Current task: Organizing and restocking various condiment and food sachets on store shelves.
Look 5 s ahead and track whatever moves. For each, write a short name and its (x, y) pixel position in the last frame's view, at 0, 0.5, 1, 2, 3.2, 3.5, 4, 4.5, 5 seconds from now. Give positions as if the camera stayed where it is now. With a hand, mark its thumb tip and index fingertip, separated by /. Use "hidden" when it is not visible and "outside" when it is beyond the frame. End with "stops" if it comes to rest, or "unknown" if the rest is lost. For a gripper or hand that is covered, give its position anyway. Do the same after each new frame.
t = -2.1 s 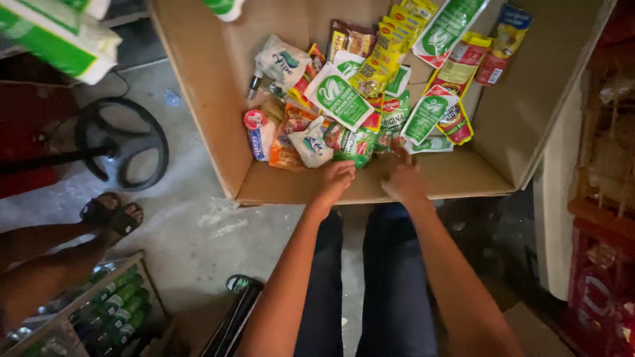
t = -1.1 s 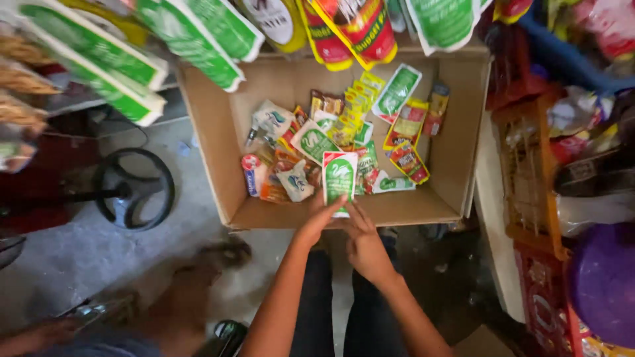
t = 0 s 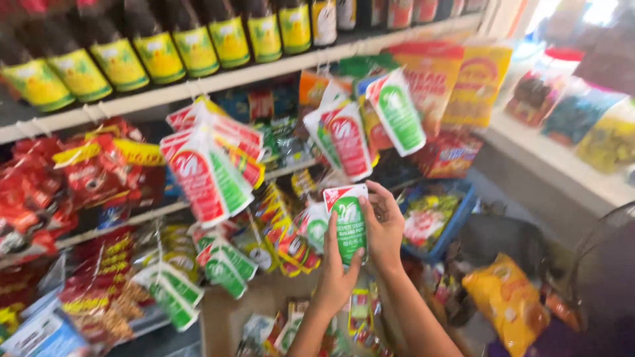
green Silver Swan vinegar pouch with red corner: (348, 223) (383, 126) (381, 123) (388, 132) stops
green Silver Swan vinegar pouch with red corner: (321, 335) (321, 335) (321, 335) (321, 335) (321, 335) (329, 342) outside outside (319, 338)
left hand: (360, 250)/(333, 213) (413, 142)/(376, 107) (411, 137)/(374, 105) (374, 214)/(364, 187) outside outside outside outside (327, 341)/(301, 309)
right hand: (362, 199)/(368, 182) (400, 89)/(402, 76) (398, 86)/(398, 76) (397, 191)/(405, 175) outside outside outside outside (339, 295)/(335, 290)

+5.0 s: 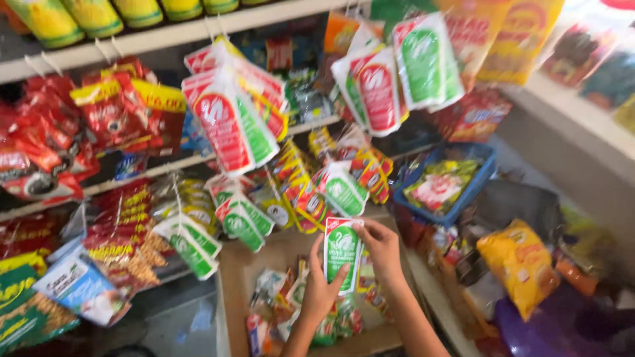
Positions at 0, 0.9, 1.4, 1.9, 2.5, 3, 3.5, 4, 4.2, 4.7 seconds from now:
green Silver Swan vinegar pouch with red corner: (342, 255) (417, 64) (412, 66) (433, 92) stops
wide white and green vinegar pouch: (298, 290) (298, 290) (298, 290) (298, 290) (298, 290) (298, 290) (303, 302) (303, 324) (306, 331) (301, 339)
left hand: (346, 265)/(321, 237) (440, 79)/(408, 41) (424, 99)/(401, 68) (367, 205)/(357, 182) (329, 356)/(322, 345) (318, 350)/(318, 343) (310, 352)/(310, 346) (302, 331)/(306, 322) (308, 328)/(303, 317) (293, 323)/(297, 310)
right hand: (358, 227)/(354, 224) (423, 27)/(424, 19) (422, 41)/(429, 20) (381, 185)/(387, 170) (338, 352)/(334, 332) (330, 343)/(325, 332) (325, 327)/(322, 318) (331, 345)/(331, 330) outside/(332, 333) (327, 353)/(317, 342)

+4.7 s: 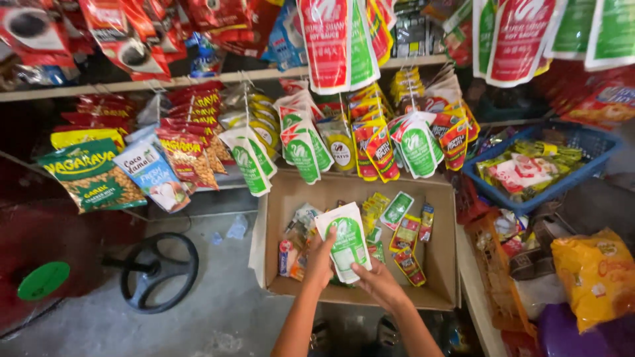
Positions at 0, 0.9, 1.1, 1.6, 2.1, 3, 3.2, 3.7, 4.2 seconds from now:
wide white and green vinegar pouch: (344, 241) (322, 202) (325, 204) (319, 202) (262, 183) (241, 168) stops
left hand: (332, 230)/(336, 222) (345, 213)/(315, 174) (346, 213)/(312, 171) (305, 184)/(304, 181) (250, 169)/(246, 165) (229, 148)/(226, 142) (231, 163)/(226, 140) (249, 180)/(240, 147) (252, 182)/(241, 150)
right hand: (356, 265)/(348, 254) (333, 205)/(338, 200) (337, 196)/(336, 195) (324, 185)/(325, 180) (271, 165)/(271, 163) (256, 147)/(259, 145) (256, 147)/(258, 144) (254, 139)/(258, 139) (255, 147)/(258, 144)

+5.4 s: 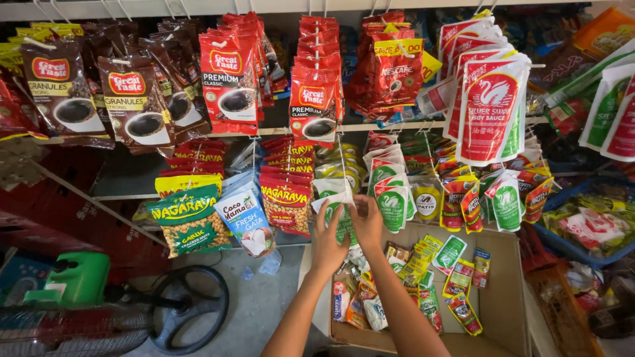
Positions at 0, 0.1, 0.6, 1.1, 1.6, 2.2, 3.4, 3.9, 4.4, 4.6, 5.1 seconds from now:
wide white and green vinegar pouch: (337, 217) (337, 216) (341, 218) (364, 222) stops
red Silver Swan soy sauce pouch: (489, 110) (489, 110) (489, 110) (489, 110) (504, 109) (473, 184) (390, 295) stops
green Silver Swan vinegar pouch with red corner: (515, 127) (515, 127) (515, 127) (515, 127) (515, 127) (515, 127) (515, 127) (515, 127) (505, 111) (491, 106) (527, 118)
left hand: (348, 236)/(341, 205) (347, 237)/(339, 206) (354, 247)/(344, 217) (459, 173)/(444, 146) (517, 137)/(483, 124) (476, 210)/(456, 192) (385, 328)/(384, 308) (418, 281)/(420, 259) (495, 158)/(473, 132) (483, 136)/(452, 111) (504, 156)/(481, 128)
right hand: (351, 205)/(356, 198) (351, 207)/(358, 199) (361, 222)/(373, 209) (498, 180)/(515, 166) (534, 154)/(553, 127) (493, 223)/(496, 195) (400, 333)/(402, 317) (426, 278)/(424, 264) (485, 152)/(508, 134) (483, 149)/(499, 131) (533, 172)/(544, 154)

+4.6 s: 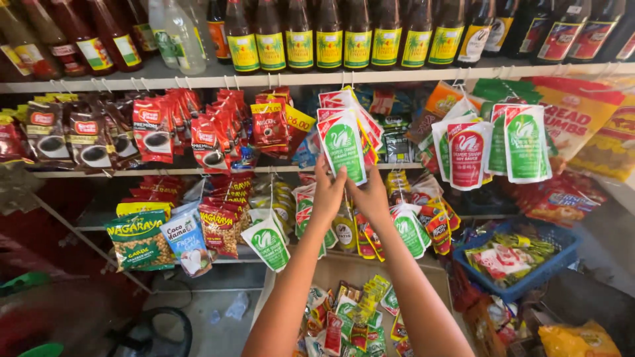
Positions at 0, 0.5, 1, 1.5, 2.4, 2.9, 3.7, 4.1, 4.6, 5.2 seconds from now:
green Silver Swan vinegar pouch with red corner: (342, 147) (348, 151) (352, 277) outside (349, 325) (349, 325) (349, 325) (349, 325) (349, 325) hidden
green Silver Swan vinegar pouch with red corner: hidden hidden (349, 149) (349, 149) (349, 149) (349, 149) (351, 144) (358, 210) (354, 339) (349, 326)
left hand: (344, 168)/(326, 152) (344, 178)/(334, 161) (344, 299)/(342, 282) outside (345, 343)/(346, 320) (356, 222)/(350, 200) (352, 169)/(348, 162) (353, 236)/(344, 220) outside outside
right hand: (347, 178)/(360, 166) (352, 186)/(364, 175) (350, 307)/(347, 288) outside (348, 336)/(349, 323) (359, 218)/(366, 200) (363, 168)/(367, 164) (350, 246)/(357, 215) outside/(353, 356) outside

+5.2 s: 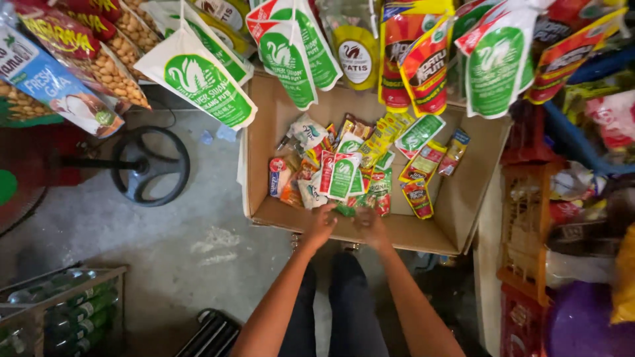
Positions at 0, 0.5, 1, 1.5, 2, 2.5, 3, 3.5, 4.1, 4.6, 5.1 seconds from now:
red and yellow Datu Puti pouch: outside outside outside outside outside (328, 141) (326, 188) (324, 170) stops
left hand: (338, 218)/(335, 203) (344, 177)/(343, 155) outside outside outside (322, 174)/(329, 153) (325, 200)/(326, 193) (317, 205)/(313, 187) (318, 115)/(314, 89) outside outside
right hand: (357, 219)/(359, 208) (346, 175)/(348, 160) outside outside outside (330, 188)/(339, 156) (328, 209)/(327, 200) (330, 213)/(332, 199) (322, 115)/(328, 94) outside outside

